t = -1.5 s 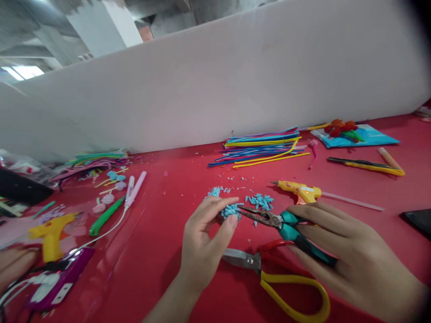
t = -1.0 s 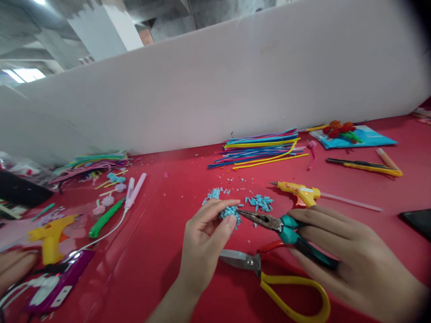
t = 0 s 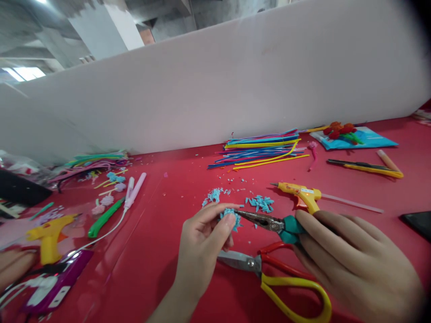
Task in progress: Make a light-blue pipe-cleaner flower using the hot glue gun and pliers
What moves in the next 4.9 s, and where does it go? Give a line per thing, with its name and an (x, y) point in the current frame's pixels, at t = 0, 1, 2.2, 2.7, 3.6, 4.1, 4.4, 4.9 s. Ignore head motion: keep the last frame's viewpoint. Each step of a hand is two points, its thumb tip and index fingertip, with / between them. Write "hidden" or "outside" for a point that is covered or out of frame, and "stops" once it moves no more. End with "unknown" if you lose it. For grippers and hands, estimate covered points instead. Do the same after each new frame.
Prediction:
light-blue pipe-cleaner flower: (230, 217) (233, 212) (231, 211) (232, 212) (233, 215) (231, 209) stops
teal-handled needle-nose pliers: (283, 227) (283, 224) (282, 223) (282, 225) (283, 224) (289, 218) (284, 223) (285, 222)
left hand: (232, 215)/(238, 208) (237, 217)/(235, 202) (233, 214)/(232, 205) (235, 215)/(233, 206) (235, 214)/(233, 210) (232, 213)/(229, 200) (233, 215)/(229, 200) (237, 217)/(233, 204)
right hand: (308, 246)/(295, 241) (296, 243)/(295, 243) (297, 240)/(290, 236) (295, 244)/(292, 240) (307, 246)/(295, 240) (299, 239)/(300, 239) stops

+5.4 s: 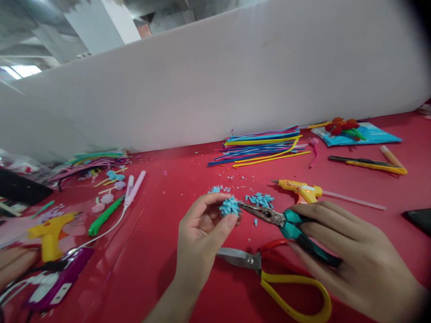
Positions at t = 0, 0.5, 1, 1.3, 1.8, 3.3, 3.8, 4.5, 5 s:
teal-handled needle-nose pliers: (284, 222) (284, 221) (282, 220) (283, 218) (284, 219) (292, 214) (284, 221) (281, 225) (280, 224)
left hand: (234, 213)/(230, 200) (235, 215)/(232, 203) (235, 214)/(231, 206) (233, 210)/(227, 199) (229, 209)/(225, 199) (225, 206)/(221, 201) (229, 208)/(224, 201) (234, 213)/(228, 206) (233, 210)/(227, 204)
right hand: (297, 240)/(291, 234) (297, 240)/(294, 239) (303, 240)/(293, 236) (296, 235)/(291, 231) (298, 239)/(290, 233) (300, 237)/(299, 235) (297, 242)/(293, 239) (298, 243)/(294, 246) (292, 245)/(284, 237)

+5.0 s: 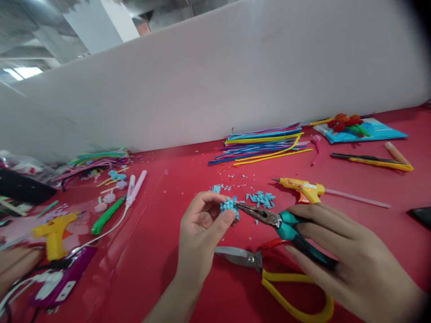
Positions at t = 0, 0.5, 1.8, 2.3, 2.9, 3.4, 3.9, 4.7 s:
right hand: (293, 244)/(285, 236) (296, 241)/(292, 243) (295, 238)/(287, 236) (295, 237)/(292, 240) (292, 238)/(287, 233) (295, 234)/(289, 229) (292, 237)/(287, 242) (296, 238)/(289, 233)

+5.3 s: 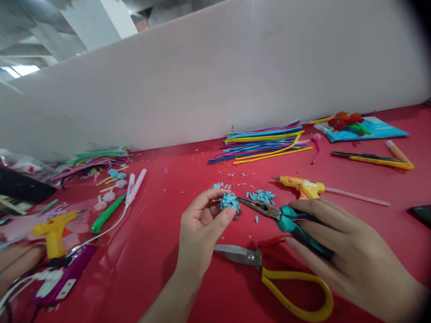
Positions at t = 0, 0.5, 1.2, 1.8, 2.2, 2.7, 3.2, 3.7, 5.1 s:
left hand: (233, 207)/(228, 195) (234, 208)/(230, 197) (234, 204)/(228, 200) (231, 207)/(224, 196) (234, 207)/(226, 198) (234, 208)/(225, 204) (233, 208)/(226, 200) (229, 204)/(219, 188) (236, 210)/(226, 198)
right hand: (294, 239)/(283, 229) (295, 234)/(286, 234) (296, 234)/(288, 231) (294, 236)/(293, 246) (295, 234)/(289, 237) (296, 234)/(291, 230) (294, 228)/(290, 228) (289, 231)/(289, 237) (297, 235)/(291, 232)

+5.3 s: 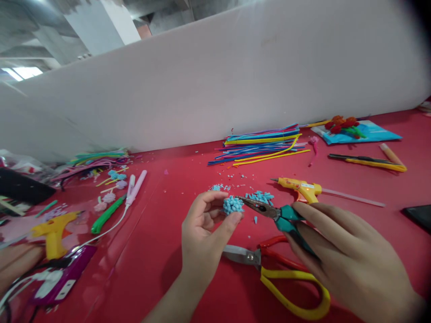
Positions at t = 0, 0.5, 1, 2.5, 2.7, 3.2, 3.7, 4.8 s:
light-blue pipe-cleaner flower: (233, 205) (227, 201) (227, 201) (232, 204) (233, 205) (229, 202) (225, 198) (230, 204)
left hand: (239, 211)/(227, 199) (232, 207)/(222, 194) (232, 207)/(221, 195) (235, 208)/(228, 199) (237, 208)/(229, 201) (231, 207)/(224, 198) (228, 205)/(219, 197) (229, 207)/(222, 202)
right hand: (296, 235)/(288, 231) (291, 233)/(293, 245) (293, 235)/(291, 243) (294, 234)/(286, 232) (294, 234)/(289, 235) (293, 238)/(288, 239) (288, 236)/(286, 239) (295, 232)/(288, 227)

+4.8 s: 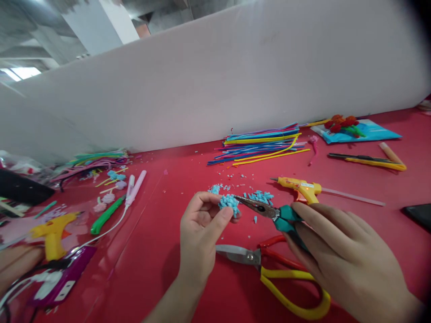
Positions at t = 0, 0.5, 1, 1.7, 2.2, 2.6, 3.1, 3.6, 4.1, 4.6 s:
left hand: (228, 207)/(221, 202) (226, 204)/(215, 200) (231, 207)/(219, 203) (228, 207)/(223, 194) (226, 206)/(223, 192) (228, 206)/(224, 193) (228, 207)/(225, 194) (226, 205)/(223, 194) (226, 206)/(223, 194) (228, 207)/(226, 196)
right hand: (295, 232)/(287, 227) (293, 234)/(285, 233) (291, 236)/(288, 240) (293, 237)/(289, 240) (295, 237)/(287, 236) (292, 238)/(293, 246) (287, 240)/(284, 244) (287, 241)/(289, 250) (286, 239)/(290, 250) (290, 238)/(283, 239)

